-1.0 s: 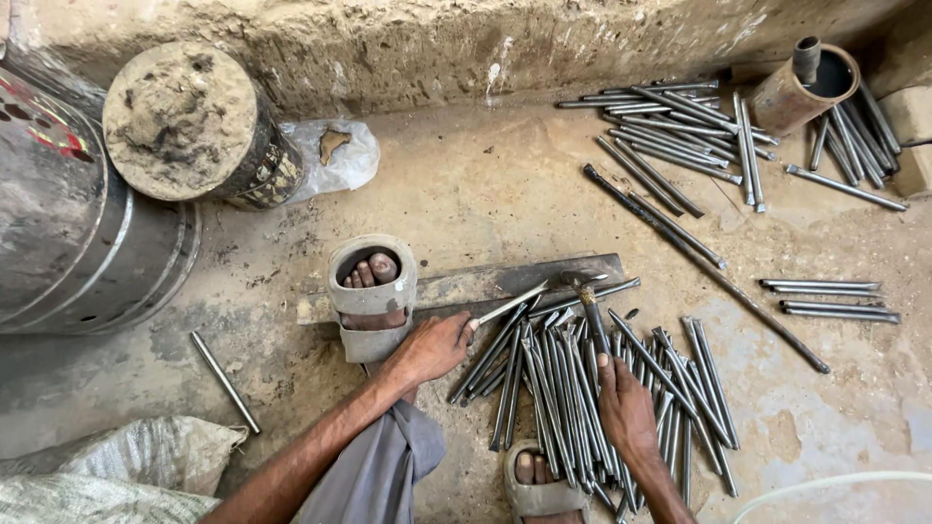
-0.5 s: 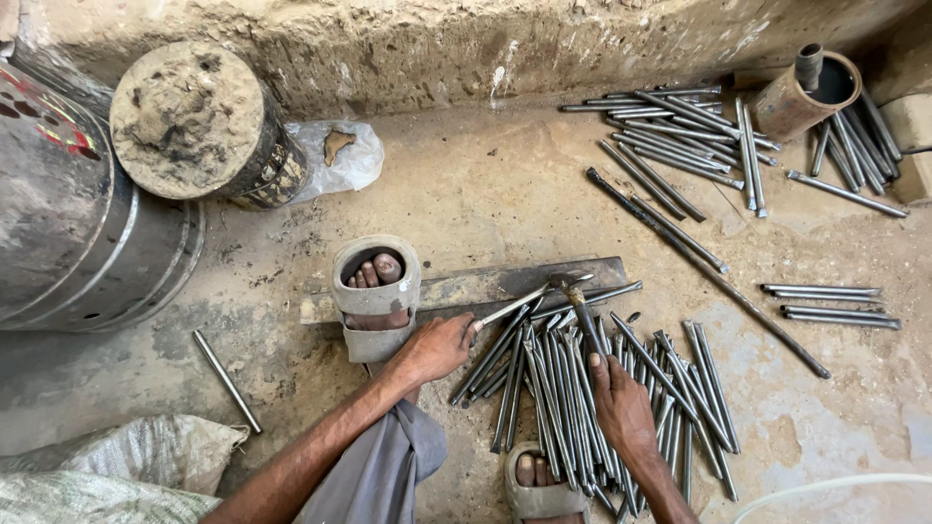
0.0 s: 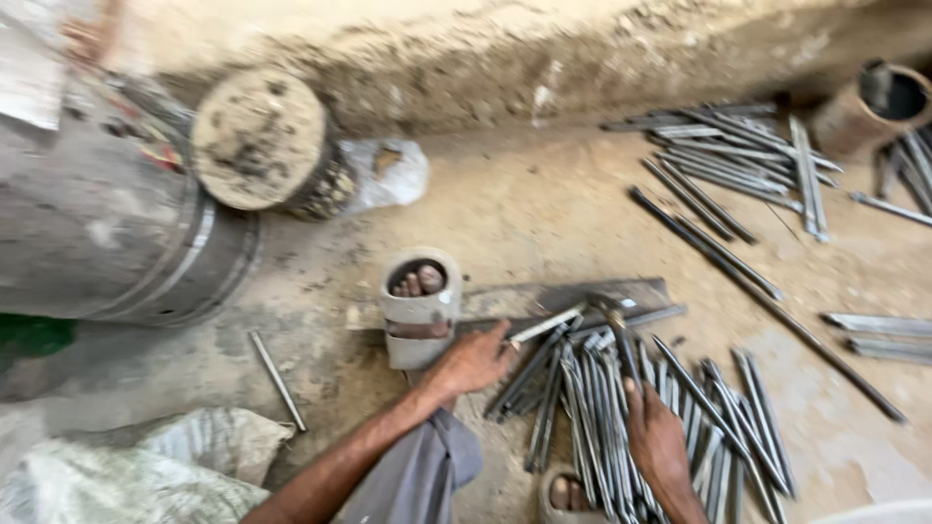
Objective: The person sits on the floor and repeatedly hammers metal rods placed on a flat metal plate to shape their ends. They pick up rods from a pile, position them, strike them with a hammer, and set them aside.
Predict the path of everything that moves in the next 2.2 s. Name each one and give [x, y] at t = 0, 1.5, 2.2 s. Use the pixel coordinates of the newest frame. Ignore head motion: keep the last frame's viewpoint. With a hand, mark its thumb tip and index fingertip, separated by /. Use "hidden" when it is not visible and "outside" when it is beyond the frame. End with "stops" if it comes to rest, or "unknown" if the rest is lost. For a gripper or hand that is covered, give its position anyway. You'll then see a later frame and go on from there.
left hand: [510, 349]/[501, 322] [515, 352]/[508, 342] [515, 351]/[509, 340]
right hand: [632, 384]/[636, 386] [639, 387]/[633, 408] [649, 394]/[648, 395]

